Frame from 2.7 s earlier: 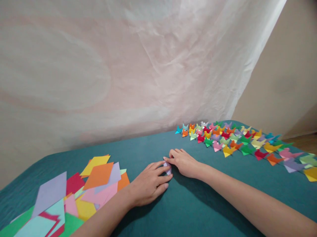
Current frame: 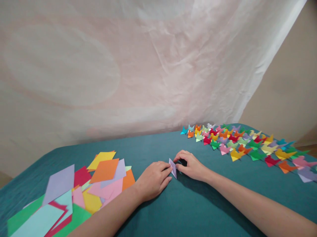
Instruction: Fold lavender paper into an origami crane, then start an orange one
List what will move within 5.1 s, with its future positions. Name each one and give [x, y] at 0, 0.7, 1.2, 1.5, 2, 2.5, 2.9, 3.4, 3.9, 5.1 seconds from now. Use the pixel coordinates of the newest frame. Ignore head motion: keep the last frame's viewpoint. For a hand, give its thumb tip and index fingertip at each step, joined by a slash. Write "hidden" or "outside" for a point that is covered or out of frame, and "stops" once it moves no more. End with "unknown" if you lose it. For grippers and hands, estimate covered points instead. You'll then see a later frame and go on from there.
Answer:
left hand: [172, 179]/[175, 171] [171, 177]/[174, 172] [169, 174]/[174, 169] [170, 176]/[174, 170] [172, 179]/[174, 170] [172, 179]/[175, 170] [172, 180]/[176, 172] [176, 187]/[180, 179] [171, 175]/[174, 178] [169, 166]/[169, 170]
right hand: [178, 165]/[175, 164] [175, 169]/[172, 166] [174, 170]/[172, 165] [174, 171]/[172, 166] [174, 170]/[170, 167] [173, 166]/[169, 163] [174, 165]/[168, 160] [174, 166]/[169, 160] [175, 168]/[176, 165] [171, 166]/[173, 173]

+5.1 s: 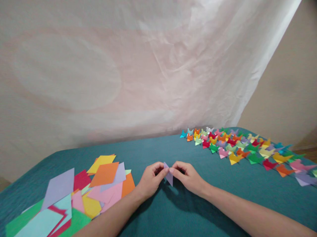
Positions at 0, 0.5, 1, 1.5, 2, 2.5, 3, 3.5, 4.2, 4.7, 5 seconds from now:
left hand: [169, 169]/[169, 173] [171, 173]/[172, 179] [172, 174]/[170, 181] [171, 173]/[172, 179] [171, 173]/[171, 177] [171, 173]/[173, 177] [171, 173]/[173, 177] [171, 172]/[173, 175] [170, 171]/[172, 172] stops
right hand: [171, 169]/[173, 176] [173, 168]/[168, 167] [173, 172]/[168, 167] [173, 170]/[169, 168] [173, 170]/[170, 169] [174, 170]/[172, 171] stops

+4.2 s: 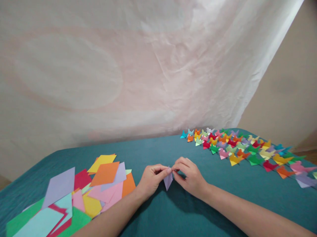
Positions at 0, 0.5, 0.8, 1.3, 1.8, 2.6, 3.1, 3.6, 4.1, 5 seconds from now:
folded lavender origami paper: [168, 179] [168, 179] [168, 178] [165, 177] [170, 172] [171, 173] [171, 170] [171, 170] [171, 170] [169, 175]
right hand: [175, 171]/[172, 173] [175, 171]/[173, 173] [174, 171]/[173, 173] [170, 178]/[171, 178] [172, 173]/[173, 180] [177, 170]/[177, 173] [177, 168]/[175, 174] [175, 168]/[174, 174] [175, 170]/[175, 175] [175, 171]/[175, 174]

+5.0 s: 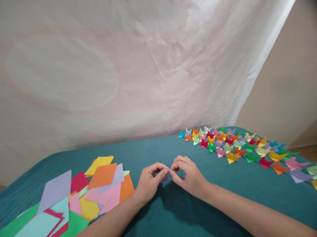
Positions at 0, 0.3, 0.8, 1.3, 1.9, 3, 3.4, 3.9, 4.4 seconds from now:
right hand: [173, 171]/[172, 174] [173, 173]/[172, 174] [169, 176]/[171, 174] [171, 172]/[170, 175] [172, 173]/[171, 175] [173, 168]/[173, 172] [174, 167]/[171, 166] [175, 167]/[171, 165] [172, 169]/[170, 169]

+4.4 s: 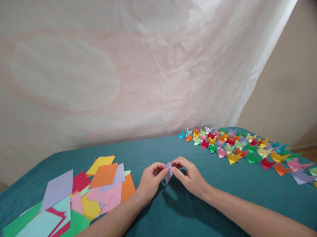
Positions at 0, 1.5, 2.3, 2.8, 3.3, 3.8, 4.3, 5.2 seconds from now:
left hand: [170, 169]/[169, 171] [168, 171]/[163, 161] [168, 179]/[176, 176] [168, 180]/[174, 176] [171, 181]/[174, 178] [171, 176]/[173, 177] [170, 173]/[170, 176] [168, 181]/[177, 178]
right hand: [173, 169]/[171, 169] [174, 168]/[177, 166] [175, 171]/[174, 174] [176, 176]/[178, 178] [176, 178]/[178, 180] [177, 175]/[177, 178] [175, 171]/[178, 176] [175, 171]/[177, 174]

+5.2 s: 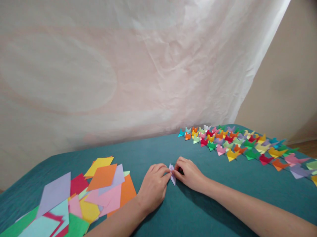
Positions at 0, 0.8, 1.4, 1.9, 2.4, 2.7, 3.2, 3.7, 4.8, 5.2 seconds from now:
left hand: [167, 181]/[176, 177] [170, 183]/[176, 176] [174, 190]/[176, 176] [174, 189]/[175, 175] [171, 187]/[173, 177] [170, 188]/[172, 177] [170, 189]/[172, 176] [171, 189]/[172, 176] [171, 189]/[173, 178] [168, 186]/[174, 177]
right hand: [174, 171]/[177, 173] [173, 170]/[176, 172] [175, 170]/[176, 172] [176, 172]/[176, 172] [176, 172]/[175, 170] [176, 173]/[176, 169] [175, 173]/[172, 173] [176, 175]/[173, 174] [183, 179]/[179, 180] [182, 170]/[176, 173]

